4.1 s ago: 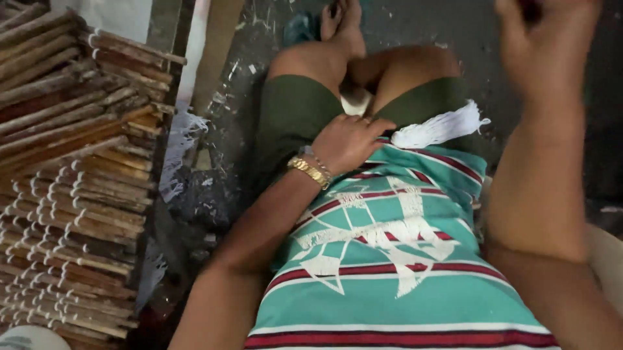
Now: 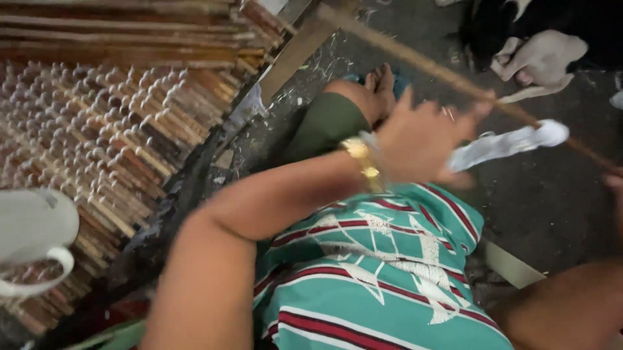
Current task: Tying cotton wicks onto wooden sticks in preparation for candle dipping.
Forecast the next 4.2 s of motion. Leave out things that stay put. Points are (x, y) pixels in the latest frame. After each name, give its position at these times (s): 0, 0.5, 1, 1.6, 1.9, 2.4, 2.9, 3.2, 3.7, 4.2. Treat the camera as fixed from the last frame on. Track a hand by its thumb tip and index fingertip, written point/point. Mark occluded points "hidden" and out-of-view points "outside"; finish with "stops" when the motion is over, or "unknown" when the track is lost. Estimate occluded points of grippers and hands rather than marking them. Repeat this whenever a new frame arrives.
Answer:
long thin wooden stick: (477, 92) (510, 78) (483, 51) (484, 40) (498, 51) (472, 42) (470, 61) (464, 75) (493, 72) (506, 85)
bundle of white cotton wicks: (508, 144) (539, 144) (550, 135) (550, 140) (515, 152) (521, 157) (518, 163) (517, 166) (534, 146) (521, 158)
left hand: (472, 156)/(456, 147) (439, 26)/(471, 15) (553, 121)/(569, 112) (542, 138)/(546, 114) (523, 102)/(532, 97) (524, 119)/(536, 111) (519, 108)/(524, 108) (536, 129)/(530, 127) (515, 110)/(519, 93) (493, 104)/(484, 95)
right hand: (604, 179)/(609, 173) (604, 136)/(598, 115) outside/(620, 112) (618, 117)/(591, 128) (586, 124)/(589, 136) (570, 123)/(579, 146) (561, 127)/(586, 161) (565, 129)/(577, 151) (599, 138)/(596, 133) (600, 146)/(603, 146)

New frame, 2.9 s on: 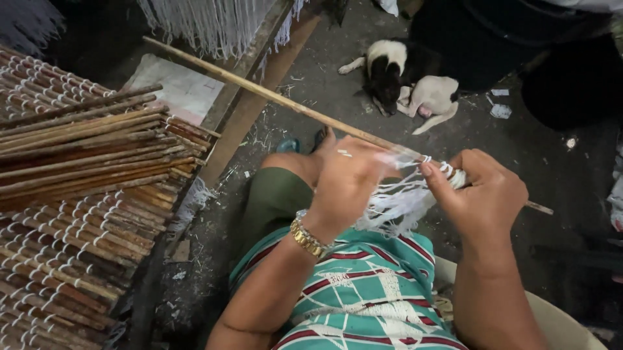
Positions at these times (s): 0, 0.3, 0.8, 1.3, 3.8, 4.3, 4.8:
long thin wooden stick: (349, 129) (346, 141) (363, 136) (377, 142) (470, 62) (418, 120) (400, 120)
bundle of white cotton wicks: (409, 194) (407, 198) (410, 181) (408, 191) (510, 138) (442, 190) (450, 177)
left hand: (381, 162)/(388, 159) (402, 172)/(401, 169) (381, 163)/(383, 149) (365, 162)/(358, 156) (391, 142)/(399, 145) (426, 139)/(428, 139) (436, 159)/(444, 163)
right hand: (424, 162)/(451, 182) (424, 165)/(441, 177) (444, 167)/(443, 163) (450, 171)/(454, 169) (583, 99)/(560, 101) (489, 156)/(494, 156) (473, 164)/(476, 162)

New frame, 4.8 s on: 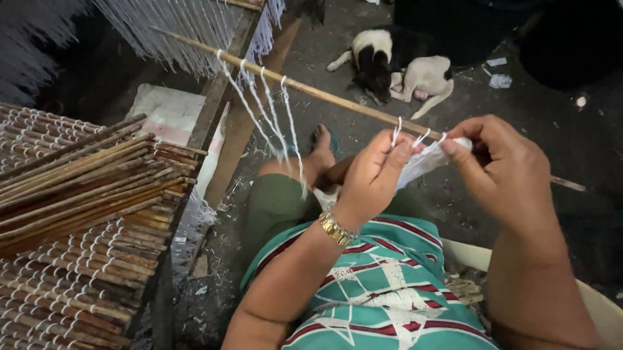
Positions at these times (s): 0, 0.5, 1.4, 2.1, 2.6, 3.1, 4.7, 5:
long thin wooden stick: (370, 112) (358, 122) (354, 115) (361, 115) (355, 113) (379, 80) (444, 78) (414, 95)
bundle of white cotton wicks: (428, 160) (413, 179) (402, 166) (404, 175) (406, 171) (428, 153) (483, 161) (464, 148)
left hand: (406, 146)/(418, 148) (386, 142)/(395, 144) (382, 142)/(381, 137) (359, 127)/(370, 146) (340, 120)/(343, 139) (292, 119)/(311, 138) (333, 80)/(332, 39) (430, 139)/(440, 127)
right hand: (448, 144)/(452, 142) (438, 147)/(447, 152) (452, 148)/(434, 135) (434, 143)/(429, 140) (429, 145)/(426, 141) (471, 108)/(474, 104) (541, 112)/(540, 110) (496, 134)/(496, 117)

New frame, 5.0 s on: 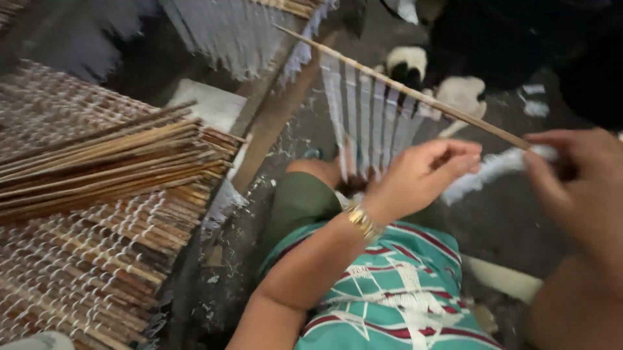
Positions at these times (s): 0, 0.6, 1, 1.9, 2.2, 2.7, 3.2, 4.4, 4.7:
long thin wooden stick: (448, 110) (377, 107) (371, 105) (337, 97) (352, 86) (340, 95) (341, 95) outside (457, 43)
bundle of white cotton wicks: (494, 167) (455, 198) (458, 191) (455, 196) (467, 190) (456, 196) (453, 195) (508, 154) (530, 149)
left hand: (462, 153)/(472, 143) (467, 176)/(468, 174) (444, 154)/(451, 159) (455, 173)/(458, 172) (452, 170)/(444, 155) (438, 160)/(441, 142) (418, 150)/(427, 152) (336, 139)/(346, 161) (426, 154)/(438, 158)
right hand: (530, 156)/(531, 139) (499, 172)/(498, 164) (497, 171)/(497, 166) (477, 171)/(493, 177) (490, 166)/(501, 174) (478, 167)/(497, 180) (497, 166)/(498, 163) (581, 113)/(579, 109) (594, 116)/(593, 98)

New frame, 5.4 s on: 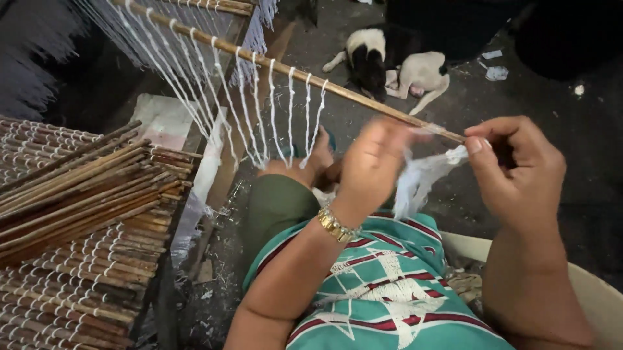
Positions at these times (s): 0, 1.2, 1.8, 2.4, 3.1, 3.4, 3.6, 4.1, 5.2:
long thin wooden stick: (287, 70) (300, 60) (264, 69) (276, 62) outside (301, 43) (275, 46) (270, 50) (257, 47)
bundle of white cotton wicks: (428, 173) (423, 156) (409, 169) (405, 166) (461, 122) (455, 122) (424, 141) (425, 141) (434, 137)
left hand: (405, 132)/(424, 136) (432, 155)/(432, 140) (364, 124)/(386, 108) (320, 103)/(331, 113) (308, 162)/(318, 164) (433, 131)/(440, 108) (410, 114)/(421, 113) (400, 121)/(406, 114) (416, 138)/(421, 122)
right hand: (473, 136)/(473, 136) (463, 132)/(453, 123) (446, 137)/(445, 128) (452, 127)/(445, 122) (541, 48)/(521, 49) (490, 93)/(472, 88) (464, 109)/(459, 99) (454, 114)/(454, 105) (452, 114)/(453, 101)

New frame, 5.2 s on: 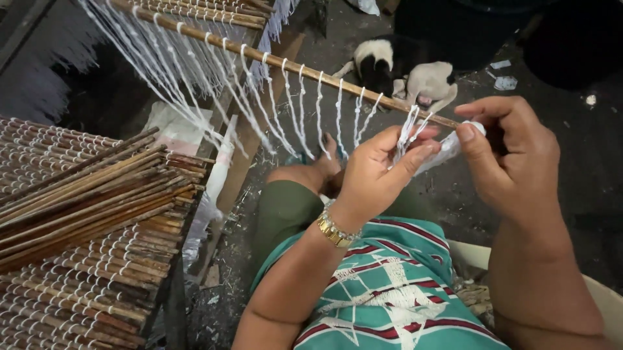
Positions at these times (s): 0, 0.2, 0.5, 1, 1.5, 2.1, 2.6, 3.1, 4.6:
long thin wooden stick: (273, 60) (272, 59) (248, 68) (201, 72) (205, 84) (225, 26) (207, 51) (159, 39) outside
bundle of white cotton wicks: (446, 149) (446, 150) (417, 170) (553, 154) (377, 211) (394, 200) stops
left hand: (428, 150)/(433, 134) (426, 154)/(432, 137) (401, 133)/(417, 120) (277, 92)/(296, 90) (330, 112)/(347, 111) (413, 129)/(417, 126) (408, 129)/(398, 121) (329, 107)/(345, 129) (338, 184)/(343, 188)
right hand: (463, 126)/(464, 113) (471, 125)/(464, 112) (442, 136)/(442, 128) (619, 162)/(602, 149) (377, 188)/(365, 180) (452, 106)/(445, 93) (430, 110)/(439, 106) (420, 107)/(406, 93) outside

